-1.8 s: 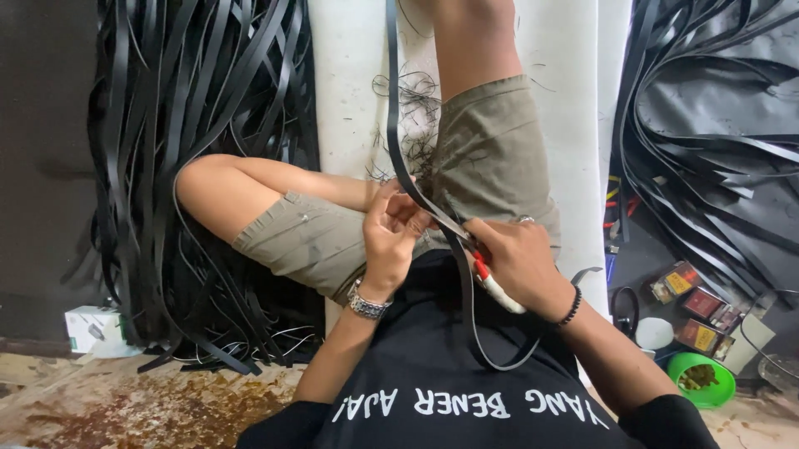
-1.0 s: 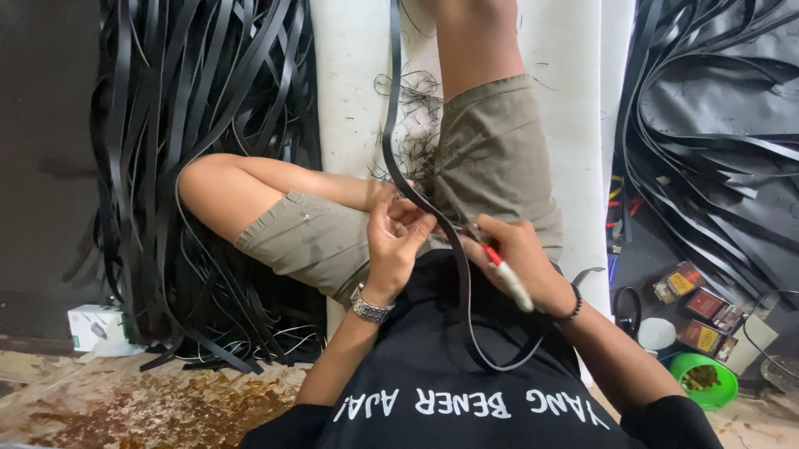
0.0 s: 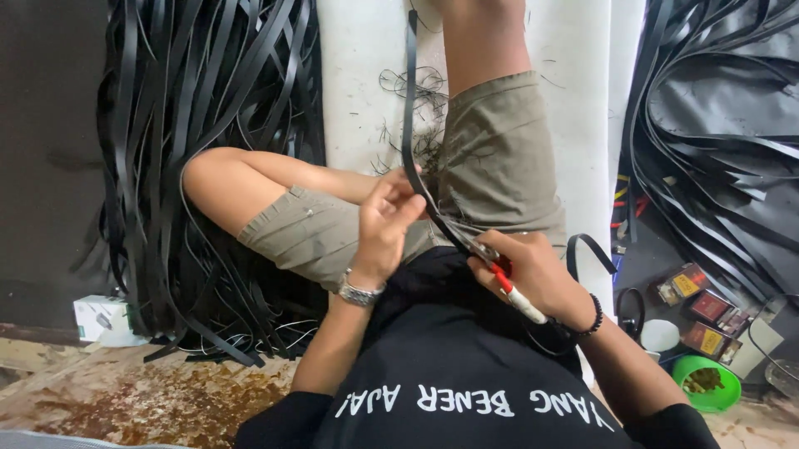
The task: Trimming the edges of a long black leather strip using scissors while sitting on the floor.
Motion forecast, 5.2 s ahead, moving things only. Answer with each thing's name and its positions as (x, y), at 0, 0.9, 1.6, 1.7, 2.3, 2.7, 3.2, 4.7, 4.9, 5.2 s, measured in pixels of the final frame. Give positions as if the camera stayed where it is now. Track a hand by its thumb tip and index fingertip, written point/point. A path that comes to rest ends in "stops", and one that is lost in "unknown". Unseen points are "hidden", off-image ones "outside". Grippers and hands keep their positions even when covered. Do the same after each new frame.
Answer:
long black leather strip: (447, 233) (448, 239) (458, 234) (460, 234) (456, 240) (458, 244) (462, 246) (466, 254) (467, 253) (463, 246)
scissors with red and white handles: (496, 268) (482, 261) (502, 252) (492, 262) (488, 264) (482, 262) (482, 257) (478, 254) (478, 252) (497, 246)
left hand: (426, 200)/(415, 166) (431, 216)/(411, 179) (450, 229)/(429, 187) (448, 227)/(430, 185) (421, 201)/(391, 157) (432, 213)/(403, 172) (447, 224)/(423, 181) (442, 218)/(414, 167) (444, 221)/(419, 171) (445, 222)/(420, 173)
right hand: (473, 264)/(479, 254) (469, 251)/(486, 251) (467, 240)/(486, 257) (462, 250)/(480, 254) (471, 252)/(487, 249) (471, 250)/(487, 249) (472, 245)/(485, 244) (473, 241)/(480, 233) (476, 242)/(480, 234) (467, 233)/(479, 242)

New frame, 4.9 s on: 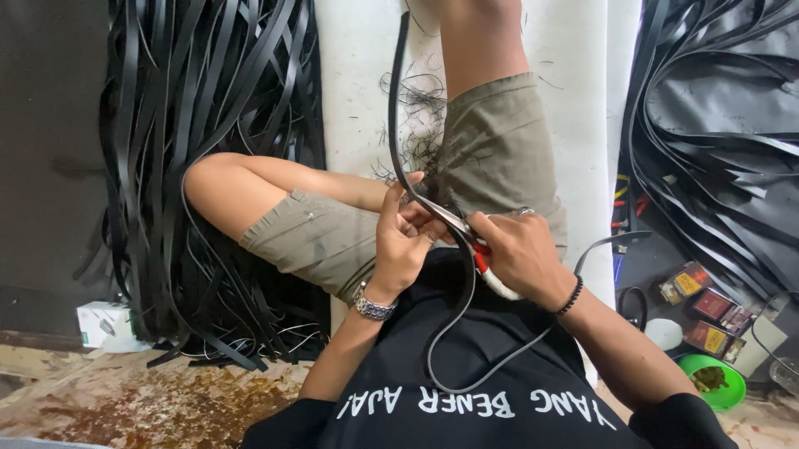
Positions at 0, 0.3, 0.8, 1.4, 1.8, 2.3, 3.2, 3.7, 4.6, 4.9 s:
long black leather strip: (467, 253) (463, 246) (449, 227) (440, 225) (422, 228) (400, 219) (433, 204) (401, 198) stops
scissors with red and white handles: (478, 252) (496, 246) (494, 261) (492, 248) (511, 244) (478, 268) (488, 250) (486, 265) stops
left hand: (443, 221)/(417, 172) (444, 222)/(418, 173) (414, 209)/(397, 180) (404, 232)/(409, 239) (392, 206)/(405, 213) (362, 182)/(377, 187) (440, 220)/(437, 191) (415, 210)/(394, 174) (399, 205)/(372, 173) (399, 203)/(372, 172)
right hand: (475, 241)/(479, 234) (466, 233)/(478, 242) (465, 247)/(468, 242) (460, 238)/(462, 227) (476, 230)/(467, 239) (442, 267)/(438, 264) (460, 240)/(462, 233) (469, 254)/(467, 235) stops

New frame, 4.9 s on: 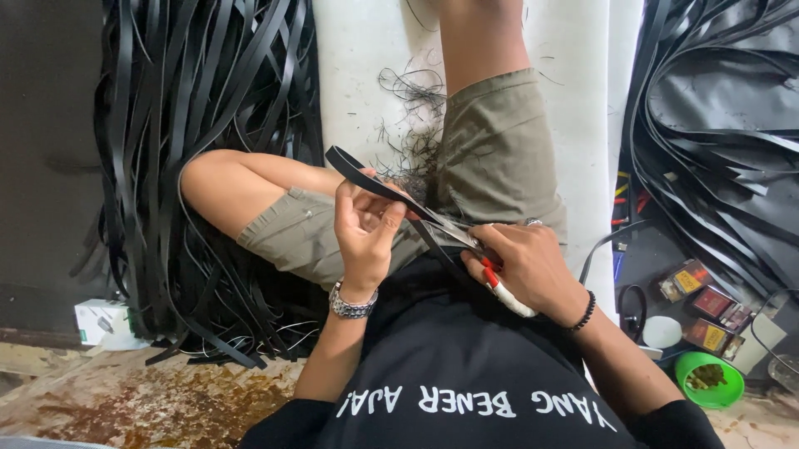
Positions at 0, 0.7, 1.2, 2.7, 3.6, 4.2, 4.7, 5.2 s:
long black leather strip: (397, 197) (397, 196) (398, 196) (411, 201) (406, 202) (407, 204) (411, 205) (425, 212)
scissors with red and white handles: (486, 266) (487, 265) (487, 265) (500, 257) (483, 264) (483, 265) (483, 265) (505, 253)
left hand: (398, 202)/(371, 169) (399, 202)/(373, 169) (397, 203)/(372, 171) (420, 211)/(394, 174) (430, 223)/(391, 168) (431, 224)/(396, 172) (440, 230)/(405, 176) (449, 238)/(416, 180)
right hand: (470, 253)/(472, 237) (472, 254)/(476, 243) (473, 253)/(477, 242) (470, 246)/(471, 246) (467, 254)/(470, 240) (469, 256)/(480, 251) (471, 252)/(475, 247) (466, 244)/(481, 250)

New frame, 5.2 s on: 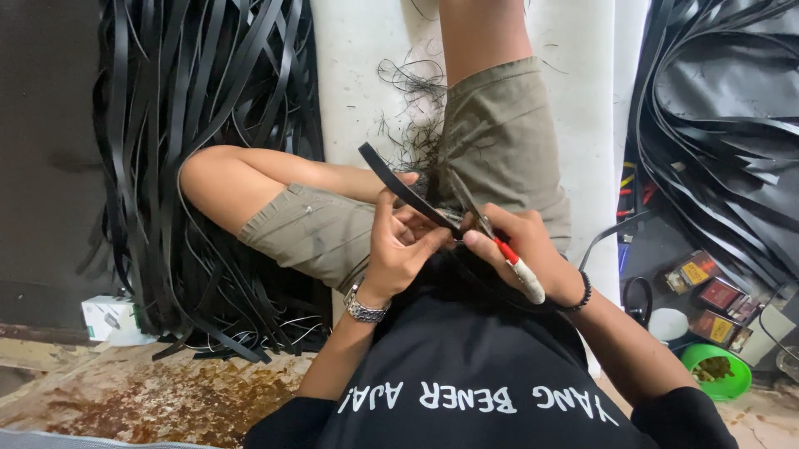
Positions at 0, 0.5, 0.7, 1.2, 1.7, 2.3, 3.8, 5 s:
long black leather strip: (422, 207) (413, 208) (404, 200) (411, 208) (421, 211) (429, 208) (420, 209) (419, 208)
scissors with red and white handles: (503, 247) (504, 250) (486, 261) (484, 262) (485, 261) (499, 255) (485, 260) (488, 264)
left hand: (447, 233)/(413, 174) (408, 208)/(383, 160) (416, 211)/(390, 168) (423, 217)/(398, 174) (439, 227)/(418, 179) (446, 231)/(429, 178) (437, 224)/(416, 173) (422, 214)/(399, 169)
right hand: (463, 238)/(479, 244) (473, 238)/(480, 233) (469, 248)/(471, 237) (468, 251)/(478, 247) (475, 248)/(487, 251) (466, 244)/(477, 249) (475, 247)/(492, 250) (478, 254)/(489, 254)

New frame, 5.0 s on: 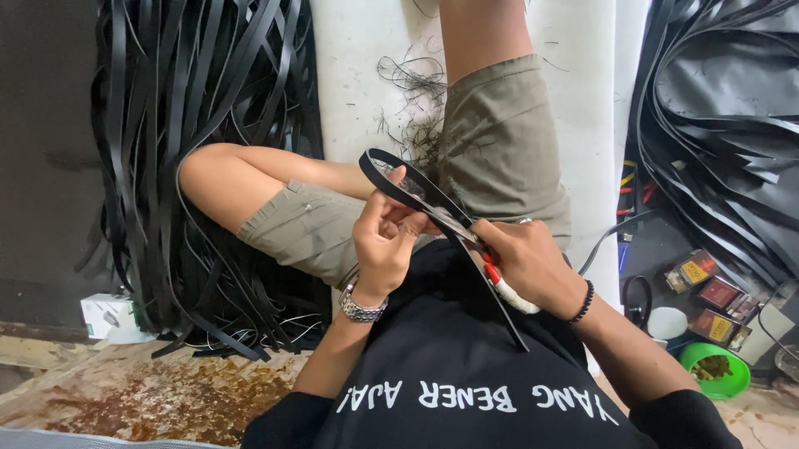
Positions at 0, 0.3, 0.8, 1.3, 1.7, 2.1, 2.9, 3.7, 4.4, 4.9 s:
scissors with red and white handles: (488, 263) (488, 264) (484, 259) (483, 258) (520, 237) (516, 257) (492, 264) (488, 264) (484, 259) (482, 254)
left hand: (422, 213)/(399, 168) (422, 214)/(399, 169) (430, 219)/(409, 172) (429, 219)/(405, 171) (414, 208)/(384, 159) (406, 202)/(395, 160) (417, 205)/(402, 175) (423, 213)/(406, 174) (428, 218)/(409, 176) (435, 221)/(415, 178)
right hand: (479, 254)/(489, 253) (483, 251)/(489, 252) (474, 243)/(486, 249) (481, 244)/(481, 246) (477, 224)/(490, 234) (481, 249)/(484, 246) (473, 254)/(495, 251) (479, 251)/(490, 252) (472, 247)/(487, 247) (471, 241)/(486, 241)

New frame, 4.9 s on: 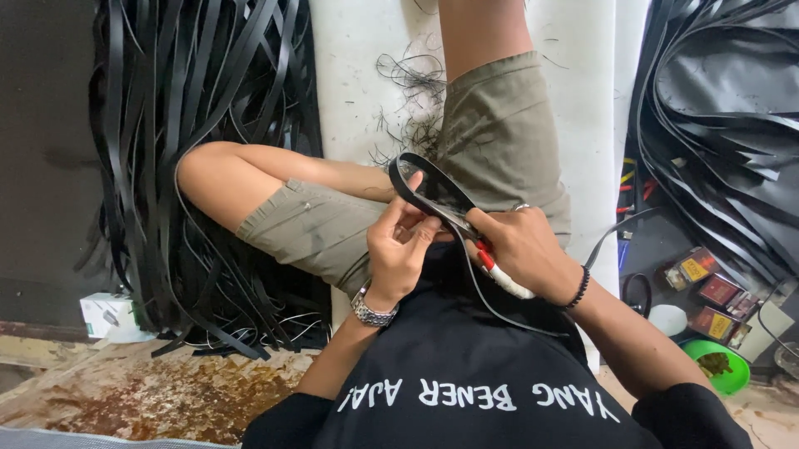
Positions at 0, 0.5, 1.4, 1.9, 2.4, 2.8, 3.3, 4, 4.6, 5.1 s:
scissors with red and white handles: (482, 252) (491, 250) (500, 263) (487, 258) (488, 257) (485, 254) (485, 253) (481, 250) (485, 236) (515, 229)
left hand: (435, 219)/(415, 176) (434, 219)/(412, 174) (404, 198)/(356, 144) (425, 213)/(378, 159) (426, 215)/(378, 160) (437, 220)/(390, 163) (440, 224)/(395, 167) (444, 224)/(398, 166) (447, 231)/(418, 173) (391, 191)/(363, 147)
right hand: (471, 239)/(486, 239) (469, 239)/(485, 241) (478, 253)/(489, 245) (474, 245)/(488, 245) (476, 245)/(492, 247) (475, 242)/(489, 243) (472, 240)/(488, 242) (471, 238)/(487, 240) (453, 224)/(455, 223) (483, 214)/(492, 216)

